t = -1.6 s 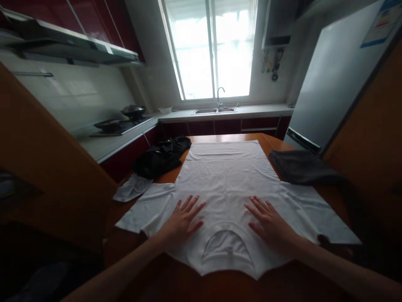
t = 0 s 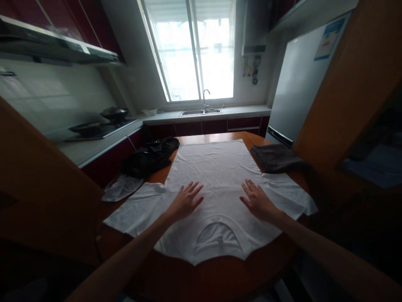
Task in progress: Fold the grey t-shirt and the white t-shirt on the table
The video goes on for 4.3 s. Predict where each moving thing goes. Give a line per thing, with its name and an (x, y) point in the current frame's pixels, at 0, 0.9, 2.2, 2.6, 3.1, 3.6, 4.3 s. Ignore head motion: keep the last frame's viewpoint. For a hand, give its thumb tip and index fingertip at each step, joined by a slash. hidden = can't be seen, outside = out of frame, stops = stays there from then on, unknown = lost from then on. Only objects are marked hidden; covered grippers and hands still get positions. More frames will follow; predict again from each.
left hand: (202, 195)/(203, 184) (201, 183)/(200, 174) (201, 183)/(200, 174) (200, 184)/(200, 175) (199, 186)/(200, 174) (200, 185)/(200, 174) (201, 182)/(199, 175)
right hand: (240, 194)/(240, 182) (238, 158)/(243, 155) (211, 166)/(209, 160) (233, 145)/(236, 143) (207, 150)/(206, 145) (190, 155)/(189, 150) (174, 151)/(175, 148)

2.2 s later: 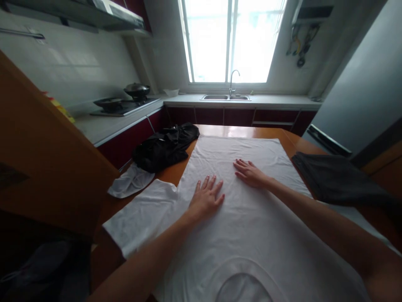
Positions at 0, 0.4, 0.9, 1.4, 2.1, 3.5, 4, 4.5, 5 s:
white t-shirt: (242, 204) (242, 204) (242, 204) (242, 204) (242, 204) (242, 204) (247, 204) (254, 222) (254, 222)
left hand: (223, 195)/(223, 181) (222, 195)/(222, 181) (220, 196)/(223, 181) (222, 197)/(223, 181) (225, 195)/(223, 182) outside outside outside/(217, 276) (205, 300)/(206, 265)
right hand: (237, 171)/(234, 162) (265, 146)/(269, 144) (232, 147)/(231, 140) (211, 151)/(210, 144) (193, 144)/(194, 138) outside outside outside/(273, 299) outside/(276, 289)

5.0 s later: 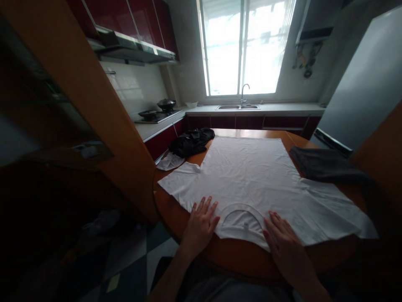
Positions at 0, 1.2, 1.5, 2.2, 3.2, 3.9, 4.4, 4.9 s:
left hand: (218, 217)/(218, 203) (166, 183)/(161, 180) (167, 183)/(160, 183) (189, 162)/(188, 158) (209, 179)/(211, 172) (200, 171)/(205, 166) (207, 175)/(209, 170) (194, 164)/(200, 163)
right hand: (264, 232)/(262, 218) (265, 235)/(263, 221) (265, 235)/(263, 221) (222, 174)/(219, 175) (219, 185)/(217, 180) (219, 164)/(218, 162) (226, 175)/(226, 175) (230, 191)/(228, 193)

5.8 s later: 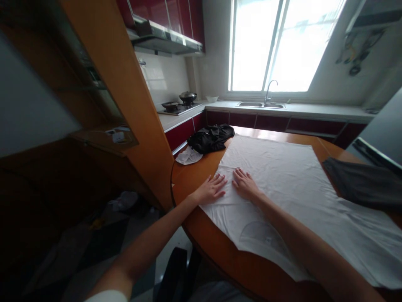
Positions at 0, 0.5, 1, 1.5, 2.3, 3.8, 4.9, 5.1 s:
left hand: (226, 192)/(229, 180) (225, 177)/(228, 170) (226, 180)/(227, 169) (217, 204)/(224, 193) (228, 174)/(230, 167) (228, 172)/(232, 165) (226, 179)/(229, 170) (221, 195)/(225, 183)
right hand: (234, 181)/(233, 171) (233, 181)/(233, 171) (234, 179)/(235, 169) (235, 180)/(235, 170) (228, 186)/(229, 173) (232, 176)/(233, 167) (236, 177)/(234, 170) (236, 176)/(234, 170)

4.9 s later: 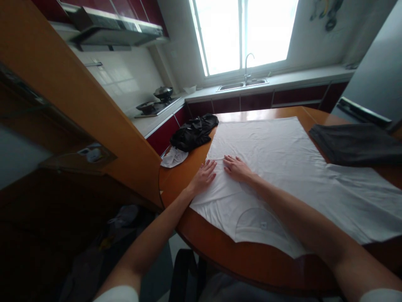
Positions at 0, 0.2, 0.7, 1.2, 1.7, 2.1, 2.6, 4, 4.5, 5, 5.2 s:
white t-shirt: (261, 167) (261, 167) (261, 167) (261, 167) (261, 167) (252, 163) (254, 162) (254, 165) (254, 163) (253, 159) (255, 158)
left hand: (215, 174)/(217, 163) (212, 191)/(215, 177) (215, 166)/(216, 156) (222, 159)/(221, 153) (223, 157)/(222, 152) (224, 157)/(222, 152) (261, 160)/(263, 155) (294, 181)/(306, 172) (280, 164)/(280, 163) (292, 161)/(286, 159) (291, 158)/(288, 158)
right hand: (225, 168)/(222, 162) (225, 168)/(222, 162) (225, 167)/(222, 162) (225, 161)/(223, 162) (261, 145)/(257, 144) outside outside (316, 159)/(311, 156) (337, 154)/(327, 153) (325, 159)/(316, 156) (324, 158)/(315, 156)

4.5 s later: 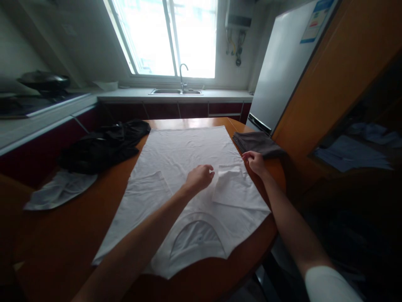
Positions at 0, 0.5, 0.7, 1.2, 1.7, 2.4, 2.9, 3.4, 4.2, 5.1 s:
left hand: (213, 172)/(213, 171) (223, 166)/(219, 165) (222, 164)/(220, 164) (203, 169)/(205, 167) (214, 204)/(217, 204) (216, 201)/(223, 192) (216, 203)/(222, 195) (216, 203)/(222, 196) (207, 185)/(213, 184) (186, 194)/(192, 186)
right hand: (248, 157)/(243, 156) (243, 161)/(238, 160) (243, 160)/(238, 160) (240, 159)/(236, 159) (237, 164)/(236, 163) (243, 165)/(237, 160) (232, 168)/(231, 158) (220, 164)/(218, 163) (224, 151)/(221, 150) (222, 186)/(220, 172)

